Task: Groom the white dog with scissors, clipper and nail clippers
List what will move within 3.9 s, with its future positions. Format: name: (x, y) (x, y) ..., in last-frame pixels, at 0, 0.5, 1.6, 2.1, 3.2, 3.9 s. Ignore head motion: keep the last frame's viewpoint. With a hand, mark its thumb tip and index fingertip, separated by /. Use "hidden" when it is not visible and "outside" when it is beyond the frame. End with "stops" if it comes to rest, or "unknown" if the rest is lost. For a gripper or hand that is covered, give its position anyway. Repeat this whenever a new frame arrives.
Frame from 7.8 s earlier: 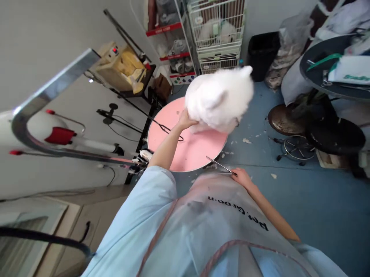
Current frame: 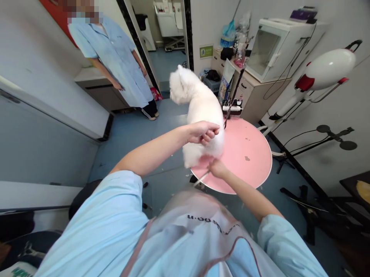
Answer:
fluffy white dog: (201, 112) (200, 114) (200, 120) stops
silver grooming scissors: hidden (218, 160) (183, 150) (205, 174) (197, 152) (201, 153)
purple grooming comb: hidden (208, 150) (201, 150) (210, 174) (216, 170) (216, 170)
left hand: (220, 132)/(214, 135) (208, 119)/(199, 124) (231, 113)/(214, 117) (229, 109)/(214, 112) (231, 113)/(215, 115) (230, 113)/(215, 114)

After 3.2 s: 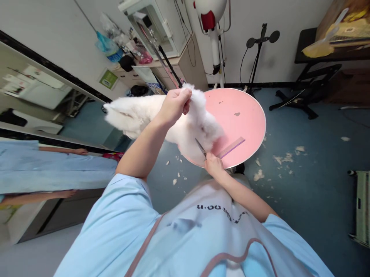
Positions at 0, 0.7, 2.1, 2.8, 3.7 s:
fluffy white dog: (172, 123) (176, 123) (177, 119) (186, 111) (185, 101)
silver grooming scissors: (203, 151) (206, 147) (212, 134) (215, 135) (213, 130)
left hand: (195, 85)/(186, 103) (195, 85)/(184, 103) (193, 88)/(183, 106) (184, 93)/(179, 108) (186, 93)/(179, 111)
right hand: (206, 161)/(207, 158) (210, 158)/(210, 154) (218, 146)/(217, 143) (223, 141)/(220, 140) (224, 134)/(221, 134)

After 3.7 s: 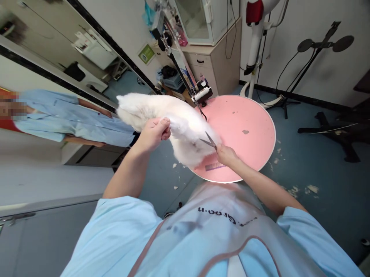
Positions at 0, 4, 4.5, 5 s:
fluffy white dog: (172, 125) (178, 140) (170, 150) (166, 152)
silver grooming scissors: (212, 143) (238, 164) (233, 157) (228, 151)
purple grooming comb: (216, 165) (227, 173) (214, 149) (223, 154)
left hand: (174, 120)/(165, 132) (191, 142)/(198, 151) (194, 135)/(201, 142) (185, 139)/(192, 147)
right hand: (220, 151)/(218, 150) (232, 156)/(228, 153) (232, 147)/(231, 146) (223, 140)/(220, 139)

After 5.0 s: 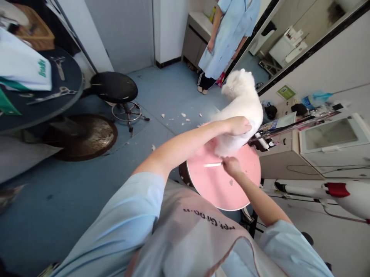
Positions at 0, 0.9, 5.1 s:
fluffy white dog: (240, 109) (273, 113) (229, 120)
silver grooming scissors: (215, 165) (208, 182) hidden
purple grooming comb: (215, 159) (203, 174) (226, 111)
left hand: (250, 126)/(244, 131) (233, 135)/(227, 141) unknown
right hand: (226, 160)/(225, 157) (219, 172)/(216, 172) (216, 129)/(216, 131)

